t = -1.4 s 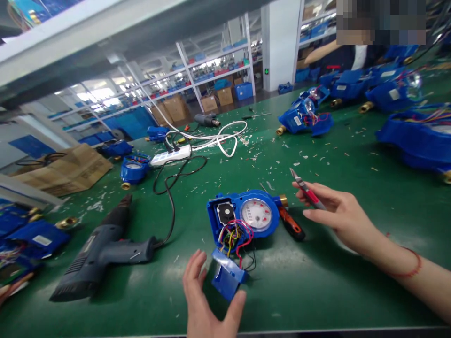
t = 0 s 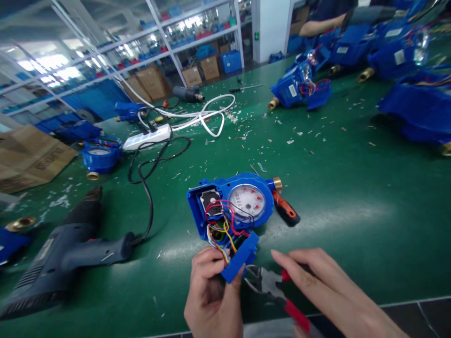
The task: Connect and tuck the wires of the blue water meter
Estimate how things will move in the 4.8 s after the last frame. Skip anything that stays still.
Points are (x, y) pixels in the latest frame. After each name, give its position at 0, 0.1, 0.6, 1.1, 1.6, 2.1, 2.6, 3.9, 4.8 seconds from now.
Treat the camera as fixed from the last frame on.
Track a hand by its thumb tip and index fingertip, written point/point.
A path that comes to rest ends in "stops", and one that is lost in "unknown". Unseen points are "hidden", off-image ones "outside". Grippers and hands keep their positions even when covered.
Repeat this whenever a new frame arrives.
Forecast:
red-handled cutting pliers: (282, 285) (279, 297) (275, 303) (274, 306) (270, 307) (274, 310) (276, 303) (279, 297) (279, 295)

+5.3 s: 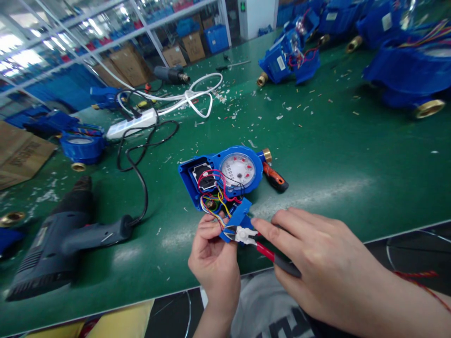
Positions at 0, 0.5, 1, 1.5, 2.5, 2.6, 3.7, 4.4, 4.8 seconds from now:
red-handled cutting pliers: (264, 248) (276, 208) (262, 220) (261, 225) (320, 174) stops
blue display module cover: (236, 221) (239, 228) (243, 234) (238, 239) (245, 238) (243, 244) (249, 256) (254, 254) (248, 262)
left hand: (233, 227)/(222, 234) (238, 230)/(220, 232) (229, 225)/(219, 236) (214, 220)/(218, 228) (228, 215)/(223, 231) (230, 215)/(229, 227) (224, 237)/(228, 223) (219, 222)/(237, 219) (247, 245)/(246, 216)
right hand: (279, 250)/(253, 226) (275, 215)/(262, 195) (258, 228)/(245, 204) (260, 234)/(246, 208) (254, 245)/(246, 225) (241, 253)/(224, 223) (265, 240)/(237, 224) (271, 248)/(247, 218) (253, 281)/(229, 237)

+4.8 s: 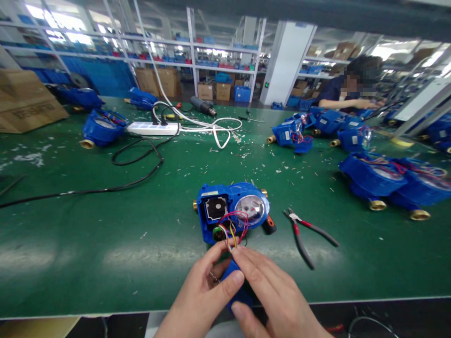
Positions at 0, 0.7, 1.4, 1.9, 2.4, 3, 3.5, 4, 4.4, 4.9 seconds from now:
blue display module cover: (238, 284) (210, 284) (187, 268) stops
left hand: (244, 266)/(242, 243) (205, 239)/(227, 257) (202, 288)/(178, 254) (199, 238)/(202, 240) (199, 218)/(202, 219) (207, 219)/(204, 225) (193, 223)/(192, 235) (202, 239)/(200, 255) (227, 236)/(223, 247) (236, 247)/(231, 259)
right hand: (238, 305)/(233, 254) (252, 236)/(242, 238) (204, 244)/(215, 248) (199, 205)/(195, 207) (207, 202)/(198, 212) (205, 208)/(204, 218) (212, 203)/(209, 209) (206, 236)/(207, 241) (225, 255)/(227, 268) (240, 253)/(238, 258)

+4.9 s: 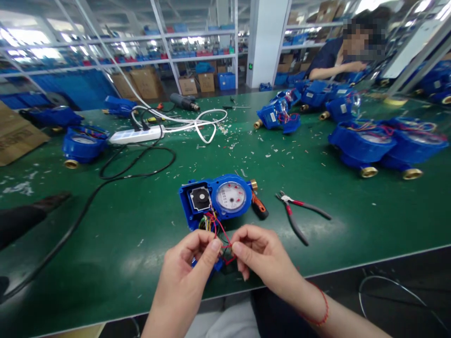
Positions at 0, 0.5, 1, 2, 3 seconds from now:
left hand: (222, 240)/(221, 251) (218, 236)/(218, 250) (195, 232)/(198, 238) (229, 251)/(230, 249) (232, 253)/(234, 253)
right hand: (226, 245)/(228, 250) (243, 232)/(245, 242) (257, 225)/(256, 237) (234, 240)/(232, 246) (243, 243)/(246, 254)

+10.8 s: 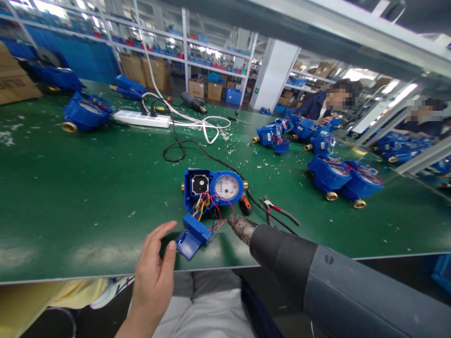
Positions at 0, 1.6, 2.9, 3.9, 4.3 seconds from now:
blue display module cover: (193, 236) (195, 230) (202, 226) stops
dark gray heat gun: hidden (117, 186) (136, 184) stops
left hand: (173, 241)/(175, 225) (199, 250)/(205, 237) (211, 236)/(216, 235) (216, 235)/(216, 236) (213, 232)/(213, 238)

